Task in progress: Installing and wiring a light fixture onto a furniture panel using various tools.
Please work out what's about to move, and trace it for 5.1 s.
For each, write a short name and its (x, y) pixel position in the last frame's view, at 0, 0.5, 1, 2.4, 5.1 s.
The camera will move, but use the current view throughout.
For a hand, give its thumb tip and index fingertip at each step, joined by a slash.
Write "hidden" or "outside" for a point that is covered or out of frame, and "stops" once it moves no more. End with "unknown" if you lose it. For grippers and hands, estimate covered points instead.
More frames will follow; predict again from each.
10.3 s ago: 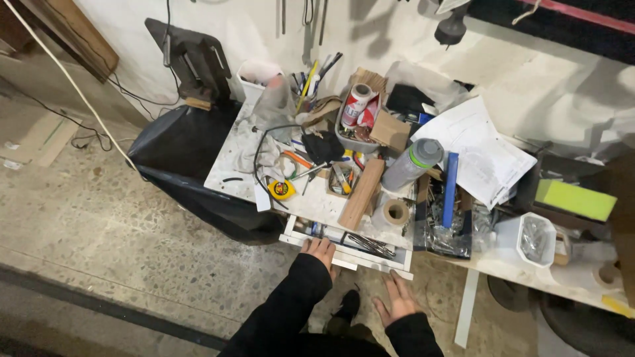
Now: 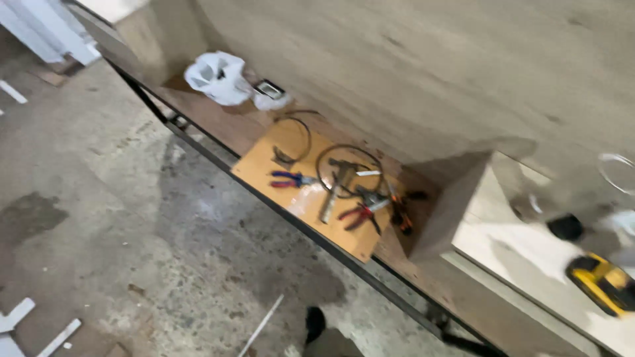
roll of black electrical tape: hidden hidden hidden (120, 39) outside

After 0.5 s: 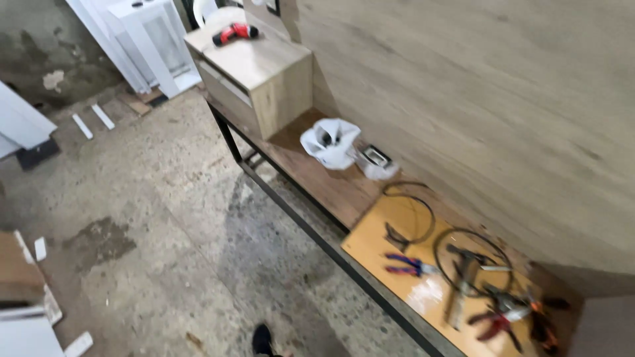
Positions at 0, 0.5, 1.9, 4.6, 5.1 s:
roll of black electrical tape: hidden hidden (301, 136) hidden outside

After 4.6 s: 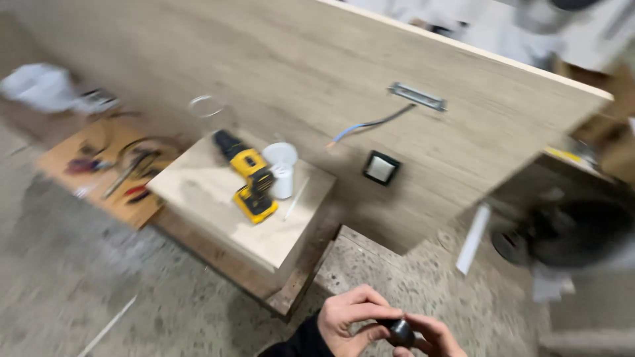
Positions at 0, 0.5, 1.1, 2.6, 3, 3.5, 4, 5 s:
roll of black electrical tape: (399, 332) (356, 301) (250, 214) (370, 168) (370, 153) (396, 179) (379, 178) (293, 207)
yellow and black cordless drill: (249, 177) (249, 177) (249, 177) (221, 168) (211, 158) stops
white lamp socket with round base: (282, 171) (282, 171) (282, 171) (282, 171) (282, 171) (271, 163) (285, 176) (275, 176)
black cable with blue and brown wire ends: (373, 123) (373, 123) (373, 123) (373, 123) (362, 128) (385, 152) (372, 147) (330, 124)
left hand: (388, 331)/(397, 312) (350, 300)/(350, 286) (239, 215)/(238, 202) (229, 204)/(230, 187) (219, 211)/(214, 210) (283, 168)/(268, 150) (278, 174)/(274, 150) (265, 179)/(264, 170)

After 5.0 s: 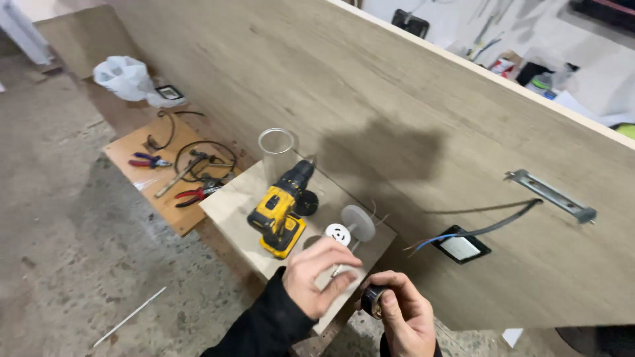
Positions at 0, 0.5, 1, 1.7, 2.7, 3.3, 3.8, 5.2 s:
roll of black electrical tape: (374, 300) (313, 298) (300, 303) (296, 324) outside (111, 238) (71, 182) outside
orange and black utility knife: hidden hidden hidden hidden (235, 199) (235, 199) (238, 194) outside
left hand: (353, 271)/(353, 259) (297, 317)/(292, 305) (283, 325)/(270, 320) (277, 332)/(268, 323) outside (81, 234)/(73, 227) (58, 180)/(58, 173) outside
right hand: (386, 293)/(375, 280) (324, 284)/(313, 275) (306, 287)/(298, 278) (292, 347)/(300, 328) outside (140, 238)/(148, 227) (211, 197)/(225, 193) outside

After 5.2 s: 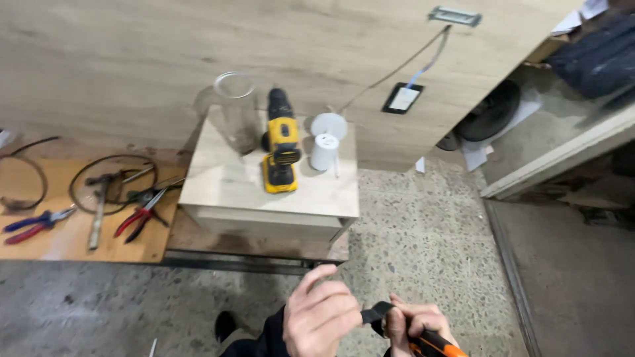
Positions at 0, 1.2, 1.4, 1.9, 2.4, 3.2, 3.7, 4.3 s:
roll of black electrical tape: (382, 318) (425, 214) (433, 209) (426, 212) (424, 202) (425, 214) (423, 221) (424, 225)
orange and black utility knife: (437, 345) (472, 229) (465, 227) (457, 222) (453, 224) (458, 225) (452, 233) (448, 240)
left hand: (352, 323)/(354, 309) (429, 202)/(419, 182) (437, 198)/(428, 181) (436, 188)/(434, 182) (428, 178)/(426, 177) (433, 184)/(431, 187) (438, 192)/(436, 194) (442, 195)/(439, 198)
right hand: (396, 307)/(413, 325) (461, 227)/(450, 221) (446, 232)/(449, 223) (427, 218)/(446, 211) (443, 226)/(441, 209) (465, 227)/(458, 198) (457, 235)/(452, 206) (451, 241)/(450, 216)

